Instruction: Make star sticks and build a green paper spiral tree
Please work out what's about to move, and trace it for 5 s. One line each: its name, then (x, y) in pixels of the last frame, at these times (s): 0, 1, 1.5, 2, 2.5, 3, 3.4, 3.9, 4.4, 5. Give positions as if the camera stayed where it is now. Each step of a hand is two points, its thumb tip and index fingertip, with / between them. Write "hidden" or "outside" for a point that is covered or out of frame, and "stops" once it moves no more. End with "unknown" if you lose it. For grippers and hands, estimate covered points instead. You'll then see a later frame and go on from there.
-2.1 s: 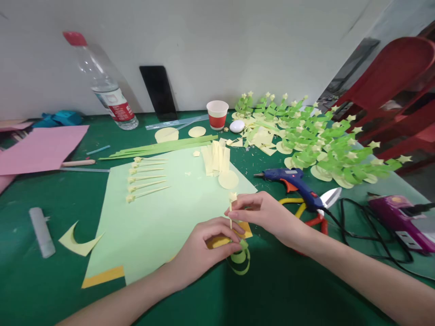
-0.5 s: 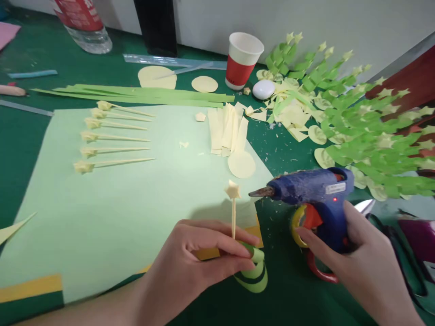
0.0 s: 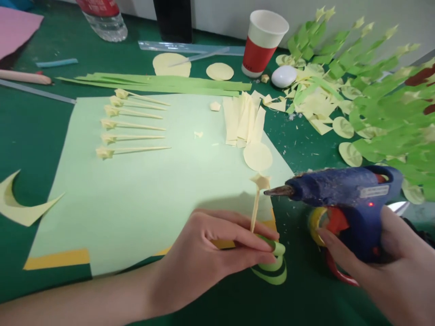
blue hot glue gun: (350, 195) (357, 197) (357, 195) (359, 199) (363, 169) outside stops
yellow star-topped paper stick: (256, 203) (258, 203) (258, 203) (257, 202) (257, 199) (332, 198) hidden hidden hidden hidden
left hand: (271, 264)/(291, 260) (270, 260)/(287, 251) (270, 264)/(285, 254) (270, 260)/(288, 252) (275, 256)/(292, 260) unknown
right hand: (322, 222)/(351, 241) (318, 224)/(349, 231) (318, 225)/(357, 247) (317, 233)/(358, 250) (331, 194)/(375, 200) unknown

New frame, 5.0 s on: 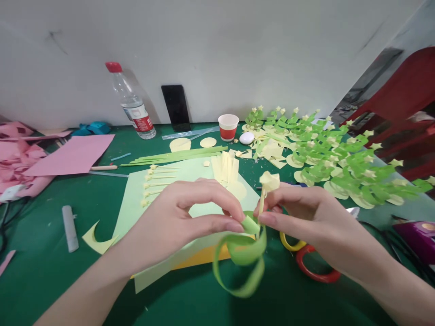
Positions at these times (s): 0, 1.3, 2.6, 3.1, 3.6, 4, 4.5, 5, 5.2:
yellow star-topped paper stick: (263, 199) (254, 205) (248, 216) (247, 219) (243, 218) (242, 216) (244, 213) (250, 200) (252, 197)
green paper spiral strip: (242, 254) (235, 241) (232, 245) (232, 245) (236, 243) (237, 242) (238, 241) (247, 222) (252, 220)
left hand: (245, 225)/(246, 240) (244, 219)/(249, 230) (244, 221)/(247, 232) (240, 218)/(240, 224) (242, 219)/(234, 212) (239, 215)/(235, 210) (242, 214)/(239, 203) (245, 208)/(252, 208) (237, 208)/(263, 210)
right hand: (252, 218)/(263, 229) (249, 222)/(254, 233) (241, 232)/(256, 248) (240, 234)/(254, 247) (241, 233)/(248, 243) (242, 231)/(247, 242) (242, 231)/(251, 243) (251, 213)/(257, 225) (253, 211)/(263, 223)

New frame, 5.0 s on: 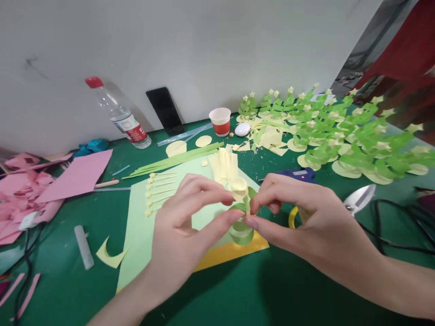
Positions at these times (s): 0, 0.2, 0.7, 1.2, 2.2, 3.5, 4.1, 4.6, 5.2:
yellow star-topped paper stick: (244, 199) (246, 196) (253, 194) (254, 191) (241, 208) (260, 183) (244, 191) (239, 203) (237, 198)
green paper spiral strip: (241, 225) (247, 223) (252, 218) (235, 215) (239, 236) (245, 211) (242, 220) (237, 225) (234, 217)
left hand: (238, 209)/(243, 211) (230, 211)/(256, 211) (232, 223)/(262, 204) (224, 205)/(246, 181) (230, 208)/(235, 204) (253, 218)/(255, 221) (255, 223)/(253, 229) (244, 222)/(247, 229) (242, 224)/(242, 224)
right hand: (246, 214)/(254, 227) (249, 211)/(259, 224) (256, 210)/(270, 225) (247, 208)/(255, 220) (247, 220)/(253, 236) (252, 202)/(261, 213) (277, 193)/(269, 190) (308, 190)/(310, 187) (293, 207)/(312, 198)

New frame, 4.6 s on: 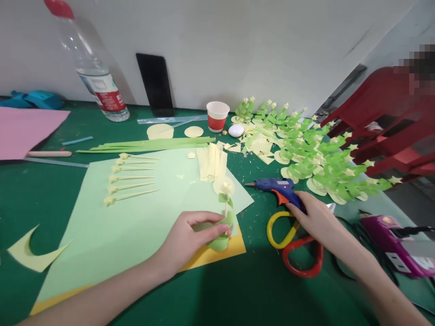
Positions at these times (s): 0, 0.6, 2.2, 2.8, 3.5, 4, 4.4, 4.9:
blue hot glue gun: (280, 188) (289, 192) hidden hidden (295, 190) stops
yellow star-topped paper stick: (226, 205) (225, 199) (226, 200) (227, 199) (260, 199) (279, 212) (277, 214) (280, 206)
green paper spiral strip: (222, 228) (218, 219) (219, 221) (219, 220) (247, 226) (273, 242) (264, 235) (265, 226)
left hand: (230, 226)/(232, 234) (227, 228)/(227, 228) (226, 231)/(229, 223) (226, 230)/(228, 227) (258, 240)/(264, 249) (269, 252)/(274, 266) (269, 256)/(253, 248) (264, 237)/(267, 257)
right hand: (287, 201)/(287, 199) (277, 216)/(293, 209) unknown

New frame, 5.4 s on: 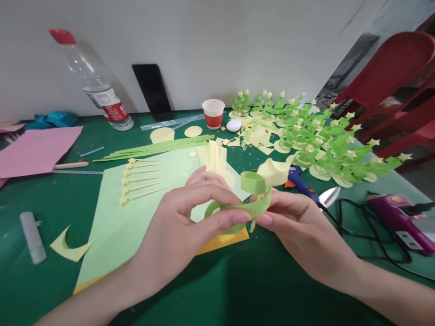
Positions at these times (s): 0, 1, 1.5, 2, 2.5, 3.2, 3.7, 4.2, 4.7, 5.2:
yellow star-topped paper stick: (264, 193) (250, 192) (250, 193) (247, 195) (245, 197) (242, 200) (263, 178) (264, 179) (263, 179) (258, 169)
green paper spiral strip: (247, 204) (233, 203) (236, 202) (230, 205) (230, 205) (232, 206) (247, 183) (253, 183) stops
left hand: (247, 210)/(241, 228) (250, 205)/(232, 194) (247, 207)/(234, 193) (246, 206)/(232, 193) (249, 208)/(250, 208) (244, 205)/(252, 218) (217, 174)/(237, 170) (249, 209)/(246, 219) (249, 209)/(250, 207) (243, 205)/(248, 209)
right hand: (251, 215)/(256, 228) (243, 222)/(246, 235) (242, 225)/(243, 236) (241, 226)/(241, 235) (241, 226)/(240, 238) (238, 226)/(239, 236) (253, 198)/(256, 209) (259, 189)/(263, 198) (255, 187)/(262, 198) (250, 186)/(250, 190)

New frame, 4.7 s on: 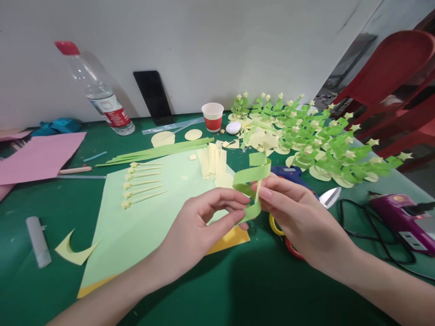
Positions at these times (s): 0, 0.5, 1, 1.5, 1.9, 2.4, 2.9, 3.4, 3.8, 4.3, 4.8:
blue hot glue gun: (291, 175) (291, 175) (291, 175) (291, 175) (291, 175) (291, 175) (283, 173) (277, 178) (269, 179) stops
yellow star-topped paper stick: (260, 181) (255, 172) (288, 150) (244, 182) (243, 185) (230, 200) (225, 200) (228, 198) (228, 199) (223, 199) (224, 199)
green paper spiral strip: (249, 186) (251, 185) (275, 164) (239, 189) (237, 193) (228, 207) (229, 203) (229, 200) (230, 201) (226, 200) (226, 199)
left hand: (248, 211)/(249, 209) (242, 207)/(247, 211) (209, 172)/(214, 186) (250, 212)/(250, 215) (245, 214)/(251, 215) (233, 217)/(234, 223) (232, 214)/(232, 224) (233, 214)/(234, 222) (233, 216)/(233, 225) stops
right hand: (253, 189)/(260, 200) (248, 189)/(249, 192) (279, 163)/(280, 164) (240, 195)/(241, 200) (238, 200)/(239, 204) (297, 190)/(304, 186) (294, 186)/(296, 183) (290, 190)/(291, 188) (283, 189)/(288, 187) (305, 153)/(311, 156) (306, 146)/(310, 148)

